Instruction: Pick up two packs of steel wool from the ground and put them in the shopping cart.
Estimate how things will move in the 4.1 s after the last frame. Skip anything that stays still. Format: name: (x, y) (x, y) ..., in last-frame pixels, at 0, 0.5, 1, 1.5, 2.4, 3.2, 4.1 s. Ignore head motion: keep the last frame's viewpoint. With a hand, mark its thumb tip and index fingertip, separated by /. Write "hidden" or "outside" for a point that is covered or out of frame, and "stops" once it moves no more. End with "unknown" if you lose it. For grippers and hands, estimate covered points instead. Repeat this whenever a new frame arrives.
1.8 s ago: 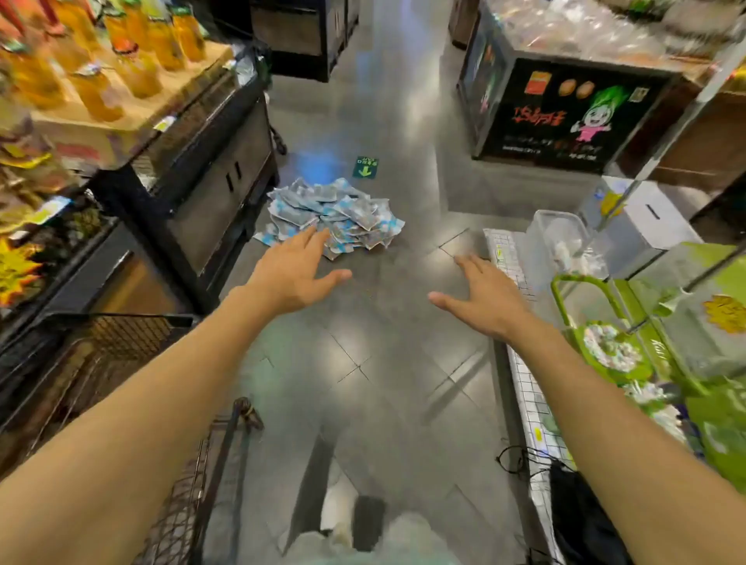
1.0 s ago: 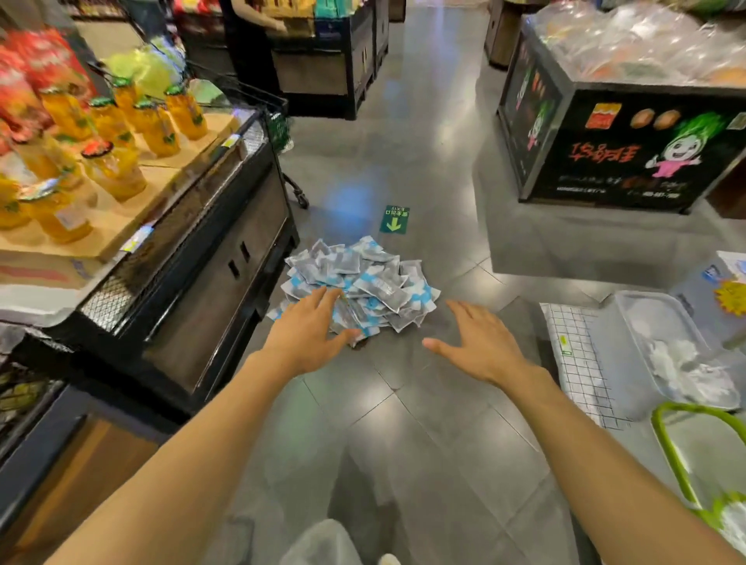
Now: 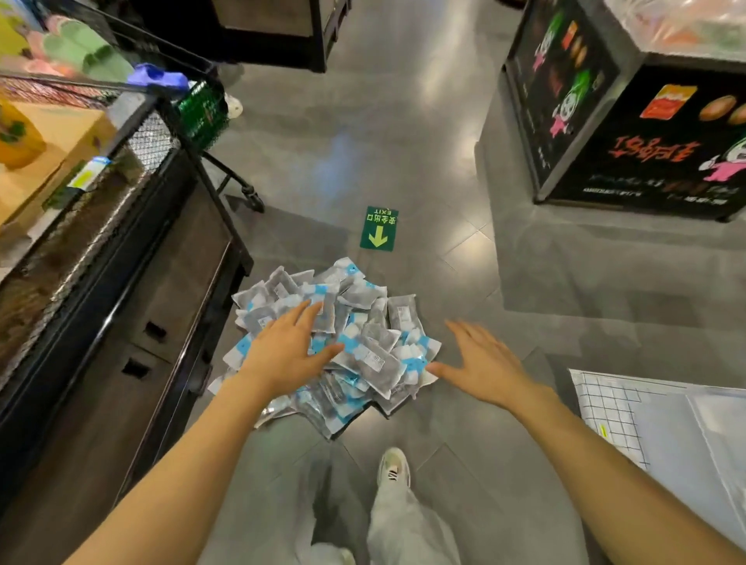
steel wool pack with blue cloud label: (372, 361) (372, 361) (372, 361) (368, 365) (417, 350) (414, 356) (416, 332)
steel wool pack with blue cloud label: hidden (377, 337) (377, 337) (377, 337) (373, 358) (375, 362) (365, 332)
left hand: (344, 340)/(318, 296) (344, 344)/(332, 321) (348, 350)/(338, 327) (342, 347)/(335, 328) (382, 344)/(376, 336) (384, 346)/(378, 335) (366, 318)/(364, 312)
right hand: (426, 363)/(443, 317) (375, 354)/(388, 328) (369, 360)/(379, 334) (367, 367)/(376, 349) (420, 353)/(418, 348) (415, 359)/(416, 352) (416, 335)/(422, 324)

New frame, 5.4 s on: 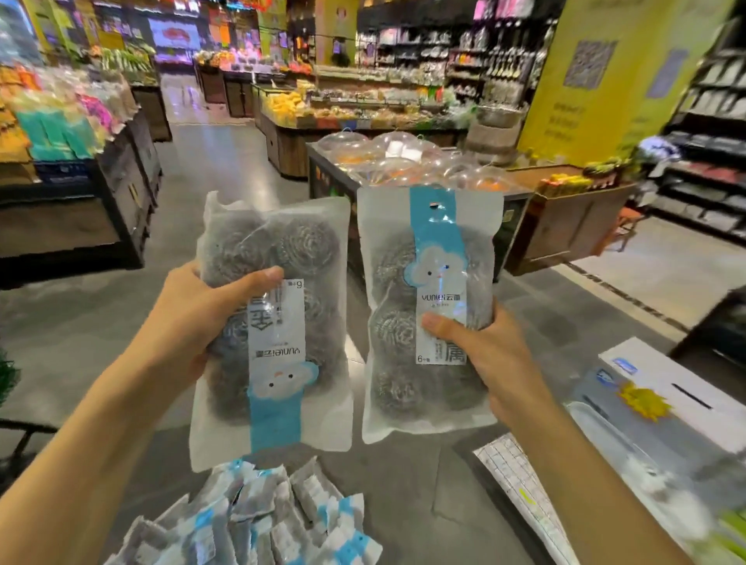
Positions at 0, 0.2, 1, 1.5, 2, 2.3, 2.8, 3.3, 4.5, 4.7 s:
steel wool pack with blue cloud label: (430, 312) (537, 324) hidden hidden hidden hidden hidden hidden hidden hidden
steel wool pack with blue cloud label: (275, 332) (398, 329) outside hidden hidden hidden hidden hidden hidden hidden
left hand: (282, 275)/(271, 266) (428, 276)/(397, 273) outside unknown
right hand: (423, 322)/(443, 296) (534, 331)/(551, 311) unknown

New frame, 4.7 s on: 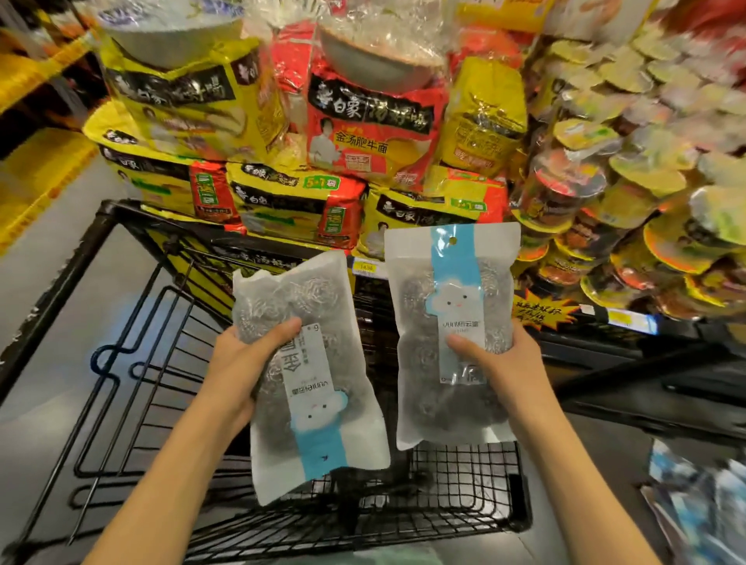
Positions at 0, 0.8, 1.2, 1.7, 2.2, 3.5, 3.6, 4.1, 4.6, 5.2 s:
steel wool pack with blue cloud label: (452, 335) (385, 404) (370, 417) (371, 418) (377, 415) (366, 405) (366, 405) (366, 405) (366, 405) hidden
steel wool pack with blue cloud label: (308, 375) (300, 405) (300, 413) (301, 411) (306, 390) (307, 405) (307, 405) (307, 405) hidden hidden
left hand: (298, 325)/(293, 316) (306, 372)/(304, 365) (309, 384)/(306, 379) (315, 386)/(308, 380) (313, 367)/(294, 359) (311, 371)/(296, 334) (324, 360)/(309, 316) (378, 397)/(372, 279) outside unknown
right hand: (446, 339)/(467, 316) (374, 400)/(387, 389) (359, 411)/(371, 403) (355, 406)/(377, 409) (366, 408)/(383, 402) (381, 375)/(397, 358) (390, 368)/(409, 341) (489, 448)/(564, 357) outside unknown

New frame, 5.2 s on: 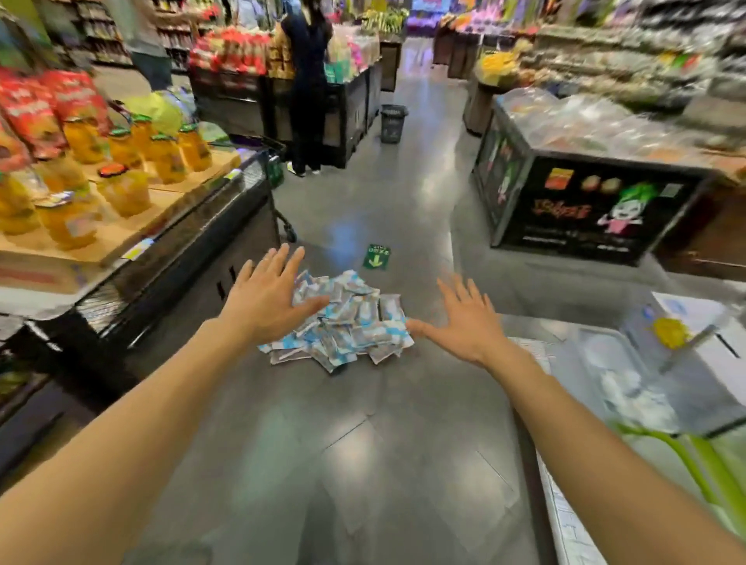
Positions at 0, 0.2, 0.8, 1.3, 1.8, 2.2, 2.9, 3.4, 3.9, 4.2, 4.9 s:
steel wool pack with blue cloud label: (375, 335) (375, 335) (375, 335) (375, 335) (375, 335) (375, 335) (375, 335) (372, 338) (372, 324) (370, 302) (381, 141)
steel wool pack with blue cloud label: hidden hidden (384, 348) (384, 348) (384, 348) (384, 348) (387, 344) (392, 339) (398, 326) (397, 305) (430, 137)
left hand: (329, 295)/(300, 245) (359, 265)/(332, 229) (368, 199)/(356, 186) (385, 215)/(374, 209) (380, 311)/(374, 300) (380, 331)/(377, 318) (375, 326)/(371, 316) (377, 334)/(373, 332) (376, 321)/(376, 320) (373, 301)/(373, 298) (386, 136)/(385, 133)
right hand: (406, 323)/(440, 278) (421, 294)/(452, 259) (414, 219)/(439, 205) (410, 233)/(425, 226) (394, 316)/(407, 311) (388, 340)/(400, 330) (382, 347)/(387, 346) (384, 344)/(388, 341) (396, 332)/(397, 331) (398, 315)/(397, 310) (431, 147)/(433, 150)

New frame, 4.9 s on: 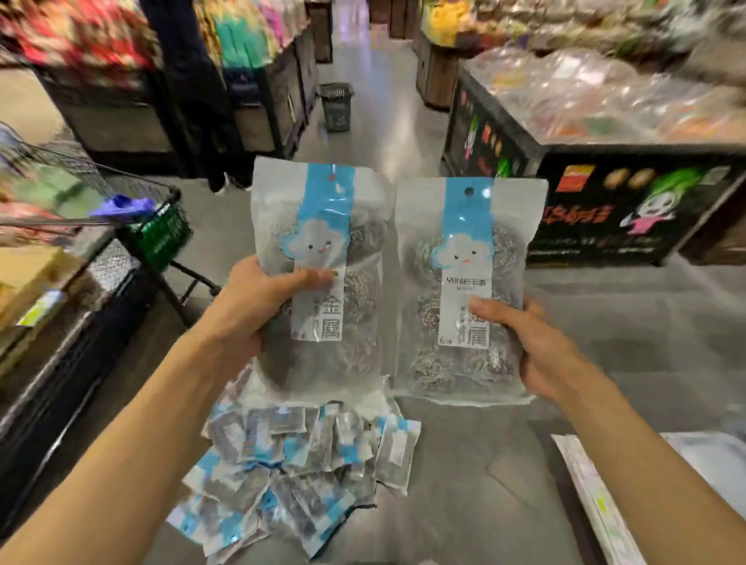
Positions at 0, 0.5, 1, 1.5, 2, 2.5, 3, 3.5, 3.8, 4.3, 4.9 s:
steel wool pack with blue cloud label: (319, 285) (200, 252) hidden hidden hidden hidden hidden hidden hidden hidden hidden
steel wool pack with blue cloud label: (465, 291) (409, 251) (25, 474) hidden hidden hidden hidden hidden hidden hidden hidden
left hand: (333, 288)/(327, 269) (203, 236)/(205, 208) unknown
right hand: (468, 311)/(463, 295) (421, 272)/(417, 246) (83, 477)/(59, 421) unknown

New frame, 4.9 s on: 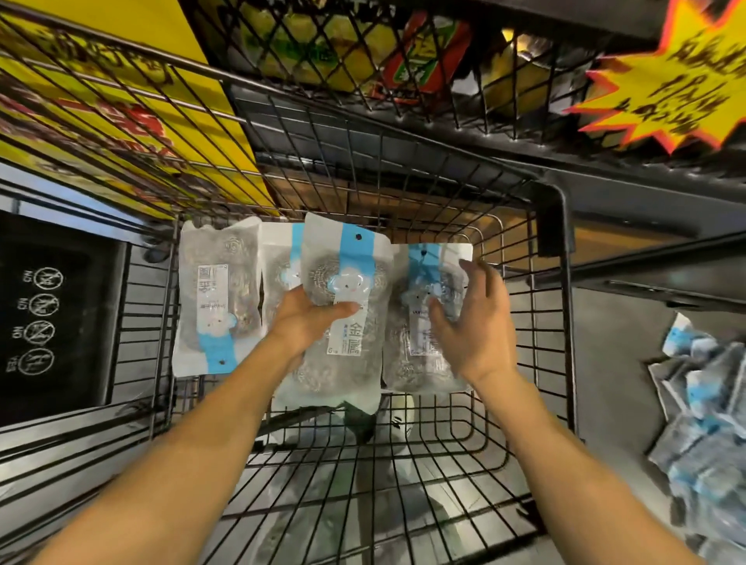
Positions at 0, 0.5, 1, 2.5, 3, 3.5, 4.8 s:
left hand: (355, 311)/(340, 295) (370, 294)/(328, 286) (343, 276)/(286, 243) unknown
right hand: (432, 297)/(462, 266) (421, 300)/(460, 257) (433, 309)/(484, 246) unknown

